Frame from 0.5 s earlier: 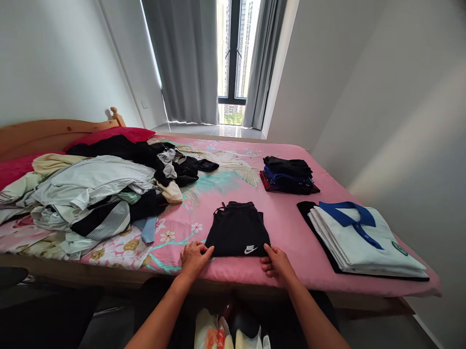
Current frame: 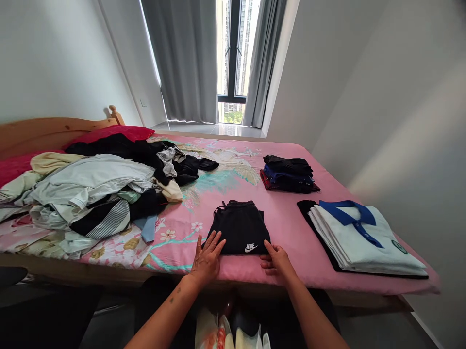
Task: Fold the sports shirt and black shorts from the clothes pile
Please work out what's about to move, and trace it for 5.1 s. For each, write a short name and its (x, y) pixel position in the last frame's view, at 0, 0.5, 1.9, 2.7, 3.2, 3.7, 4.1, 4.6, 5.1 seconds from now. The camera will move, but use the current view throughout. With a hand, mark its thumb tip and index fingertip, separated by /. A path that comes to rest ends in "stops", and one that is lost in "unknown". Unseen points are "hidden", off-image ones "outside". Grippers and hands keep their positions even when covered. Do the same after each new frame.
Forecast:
black Nike shorts: (238, 229) (238, 228) (250, 244) (248, 227) (252, 208) (250, 232) stops
left hand: (214, 260)/(225, 241) (229, 259)/(239, 237) (212, 248)/(223, 244) (211, 231)/(219, 227) (220, 210)/(226, 205) (225, 270)/(235, 257) (233, 266)/(243, 253) (232, 267)/(242, 254) (283, 256)/(275, 233)
right hand: (264, 241)/(267, 247) (264, 241)/(270, 241) (294, 206)/(292, 201) (295, 208)/(293, 205) (295, 190)/(292, 187) (290, 249)/(291, 245) (276, 239)/(278, 238) (275, 240)/(278, 239) (270, 252)/(267, 246)

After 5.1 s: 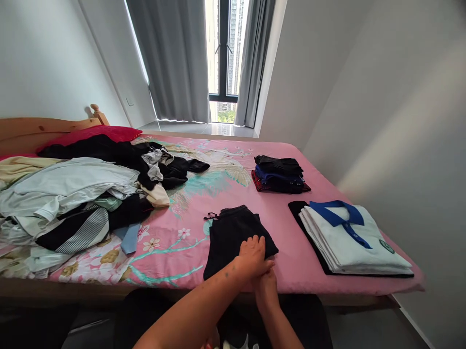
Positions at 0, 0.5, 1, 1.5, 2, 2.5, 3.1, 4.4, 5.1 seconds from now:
black Nike shorts: (237, 238) (233, 230) (240, 255) (234, 226) (233, 243) (233, 242) (233, 243) (231, 226) (232, 232)
left hand: (272, 264)/(265, 239) (257, 220)/(257, 219) (200, 229)/(198, 218) (208, 243)/(206, 229) (204, 256)/(206, 244) (214, 226)/(211, 218) (208, 226)/(208, 225) (220, 240)/(227, 231) (216, 210)/(213, 210)
right hand: (259, 260)/(256, 253) (239, 254)/(241, 243) (278, 234)/(274, 228) (269, 248)/(261, 243) (269, 275)/(265, 261) (255, 228)/(251, 220) (252, 223)/(252, 221) (239, 228)/(236, 221) (246, 210)/(247, 212)

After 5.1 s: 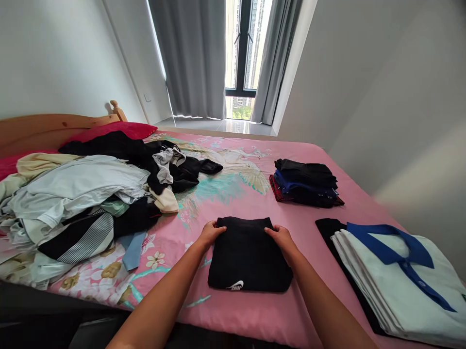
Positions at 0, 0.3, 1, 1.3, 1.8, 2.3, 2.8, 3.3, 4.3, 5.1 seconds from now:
black Nike shorts: (248, 254) (249, 253) (251, 250) (249, 249) (249, 249) (250, 250) (252, 250) (259, 280) (266, 298) (283, 314)
left hand: (230, 226)/(226, 223) (228, 228)/(223, 224) (227, 221)/(223, 219) (228, 219)/(224, 217) (222, 265)/(217, 247) (226, 293)/(233, 266) (221, 274)/(238, 260) (276, 348)/(283, 325) (228, 250)/(228, 243) (219, 246)/(220, 245)
right hand: (265, 227)/(267, 229) (271, 229)/(272, 229) (277, 223)/(276, 221) (271, 223)/(271, 227) (278, 254)/(282, 250) (263, 297)/(261, 270) (250, 295)/(246, 286) (278, 313)/(281, 315) (298, 308)/(280, 295) (307, 304)/(298, 300)

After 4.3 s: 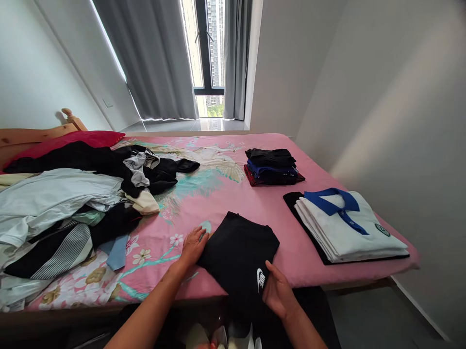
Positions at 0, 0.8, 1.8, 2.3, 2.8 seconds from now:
black Nike shorts: (239, 260) (248, 262) (266, 149) (269, 153) (266, 157)
left hand: (209, 234)/(209, 230) (199, 232)/(201, 232) unknown
right hand: (264, 261)/(252, 257) (267, 253)/(262, 254) (273, 151)/(275, 151) (278, 156)/(283, 158) (227, 214)/(227, 208)

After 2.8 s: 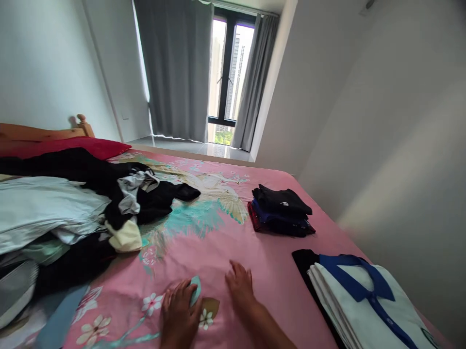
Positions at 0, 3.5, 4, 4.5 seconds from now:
black sports shirt: (155, 202) hidden hidden outside

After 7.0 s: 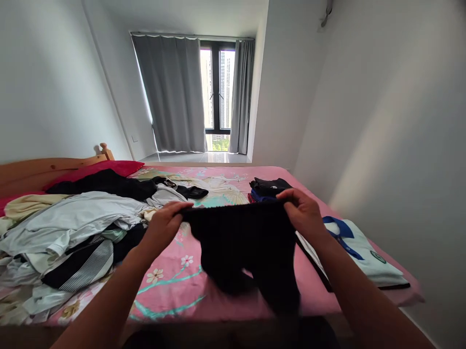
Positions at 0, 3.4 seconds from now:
black sports shirt: (246, 242) (257, 307)
left hand: (182, 216)/(195, 208) (228, 335)/(233, 321)
right hand: (287, 207)/(278, 202) (300, 262)/(289, 258)

